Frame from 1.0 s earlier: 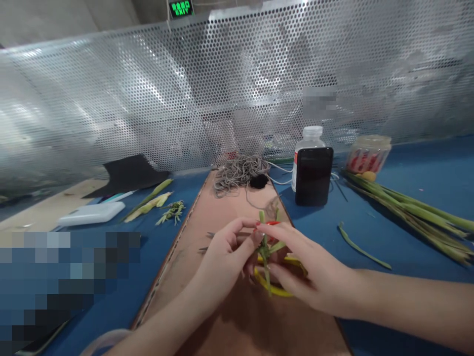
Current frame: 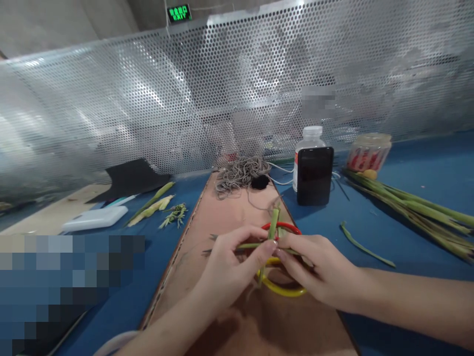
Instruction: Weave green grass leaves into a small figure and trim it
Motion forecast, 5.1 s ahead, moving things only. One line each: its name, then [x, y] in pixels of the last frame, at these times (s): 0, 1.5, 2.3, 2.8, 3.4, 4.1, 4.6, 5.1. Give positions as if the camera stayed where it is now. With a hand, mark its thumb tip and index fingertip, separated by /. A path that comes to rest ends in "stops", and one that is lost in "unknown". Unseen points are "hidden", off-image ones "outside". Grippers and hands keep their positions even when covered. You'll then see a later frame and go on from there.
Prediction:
small woven grass figure: [270, 243] [245, 225] stops
long green grass leaf: [364, 250] hidden [309, 254] [296, 268] [288, 246] [292, 256] [306, 258] [315, 291]
left hand: [274, 244]/[276, 244] [249, 232]/[249, 212] [276, 243]/[285, 244] [278, 261]/[289, 264] [275, 264]/[280, 273] [280, 266]/[286, 265] [282, 249]/[285, 236] [316, 298]/[320, 279]
right hand: [282, 254]/[282, 264] [362, 227]/[350, 237] [310, 227]/[304, 214] [322, 229]/[310, 234] [302, 252]/[300, 259] [309, 252]/[298, 256] [329, 256]/[314, 254] [332, 268]/[317, 284]

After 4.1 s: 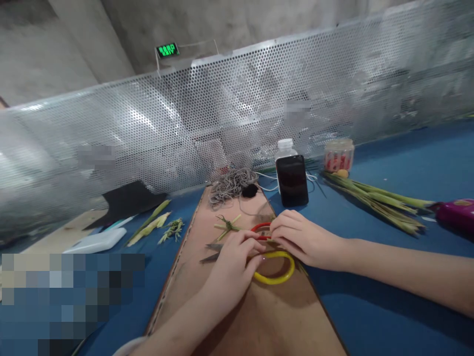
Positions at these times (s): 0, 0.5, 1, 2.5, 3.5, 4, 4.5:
long green grass leaf: [270, 245] [275, 242] [279, 263] [255, 284] [280, 293] [276, 297] [267, 294]
left hand: [261, 255]/[266, 254] [256, 238]/[261, 229] [277, 265]/[283, 254] [272, 252]/[266, 263] [269, 251]/[272, 270] [269, 249]/[271, 265] [263, 244]/[265, 258]
right hand: [280, 239]/[274, 244] [286, 235]/[278, 236] [288, 243]/[277, 256] [271, 243]/[273, 251] [272, 251]/[276, 259] [272, 253]/[268, 255] [274, 242]/[271, 253]

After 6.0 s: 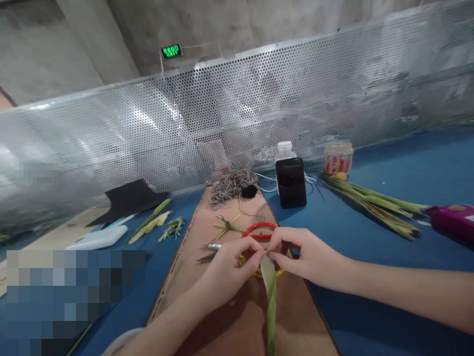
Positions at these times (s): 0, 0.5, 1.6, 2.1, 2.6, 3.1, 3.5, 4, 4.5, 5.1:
long green grass leaf: [271, 300] [272, 296] [282, 306] [278, 305] [272, 306] [266, 301] [268, 299] [275, 303] [273, 302] [258, 302]
left hand: [262, 253]/[264, 264] [262, 257]/[266, 263] [264, 266]/[262, 266] [261, 266]/[261, 268] [263, 261]/[261, 261] [260, 258]/[259, 260] [262, 256]/[259, 257] [264, 259]/[260, 258] stops
right hand: [271, 253]/[272, 260] [278, 258]/[272, 259] [279, 268]/[279, 281] [273, 261]/[274, 261] [270, 258]/[271, 261] [272, 257]/[269, 260] [276, 259]/[273, 262] [276, 258]/[276, 263] [269, 254]/[274, 262] [267, 258]/[271, 265]

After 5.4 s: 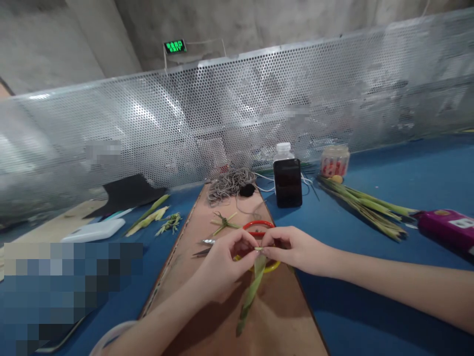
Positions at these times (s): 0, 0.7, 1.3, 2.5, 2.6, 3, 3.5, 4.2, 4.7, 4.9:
long green grass leaf: [253, 290] [263, 285] [262, 288] [260, 277] [260, 277] [261, 278] [258, 277] [257, 272] [260, 271] [261, 269]
left hand: [260, 251]/[258, 250] [259, 250]/[256, 249] [259, 248]/[255, 249] [255, 241]/[253, 261] [255, 242]/[254, 261] [256, 244]/[252, 260] [256, 244]/[255, 255] [255, 241]/[253, 258] [256, 246]/[255, 253] [256, 248]/[255, 253]
right hand: [261, 249]/[264, 257] [262, 247]/[263, 251] [264, 249]/[267, 253] [268, 248]/[263, 249] [268, 249]/[263, 250] [265, 248]/[260, 247] [264, 248]/[262, 248] [266, 249]/[262, 249] [263, 245]/[260, 247] [263, 245]/[259, 246]

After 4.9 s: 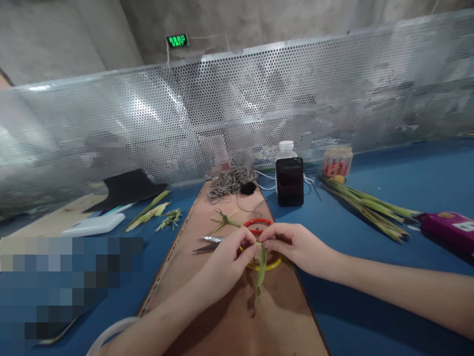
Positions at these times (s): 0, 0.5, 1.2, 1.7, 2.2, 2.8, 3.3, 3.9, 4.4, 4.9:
long green grass leaf: [262, 267] [266, 266] [275, 266] [275, 265] [272, 268] [267, 257] [267, 250] [263, 248] stops
left hand: [258, 246]/[256, 251] [259, 247]/[256, 247] [264, 254]/[268, 242] [262, 252]/[265, 245] [262, 253]/[270, 243] [271, 258]/[264, 240] [274, 265]/[256, 231] [266, 261]/[264, 238] [268, 256]/[265, 234] [265, 255]/[265, 229]
right hand: [264, 243]/[260, 245] [264, 240]/[260, 242] [265, 241]/[259, 226] [262, 245]/[257, 228] [262, 249]/[258, 250] [265, 242]/[262, 240] [268, 237]/[268, 236] [268, 232]/[266, 234] [269, 231]/[266, 227] [268, 232]/[260, 222]

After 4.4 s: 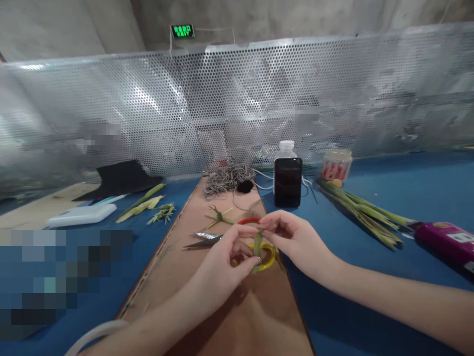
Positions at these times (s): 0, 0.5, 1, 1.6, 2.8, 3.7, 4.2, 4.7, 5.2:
left hand: [261, 257]/[260, 234] [258, 256]/[260, 229] [259, 256]/[257, 229] [258, 260]/[257, 238] [255, 254]/[252, 237] [255, 253]/[251, 244] [256, 253]/[248, 245] [255, 254]/[249, 248] [255, 254]/[247, 243]
right hand: [264, 232]/[261, 226] [263, 232]/[255, 221] [262, 231]/[257, 236] [258, 239]/[256, 239] [259, 235]/[254, 244] [260, 240]/[252, 243] [259, 242]/[253, 247] stops

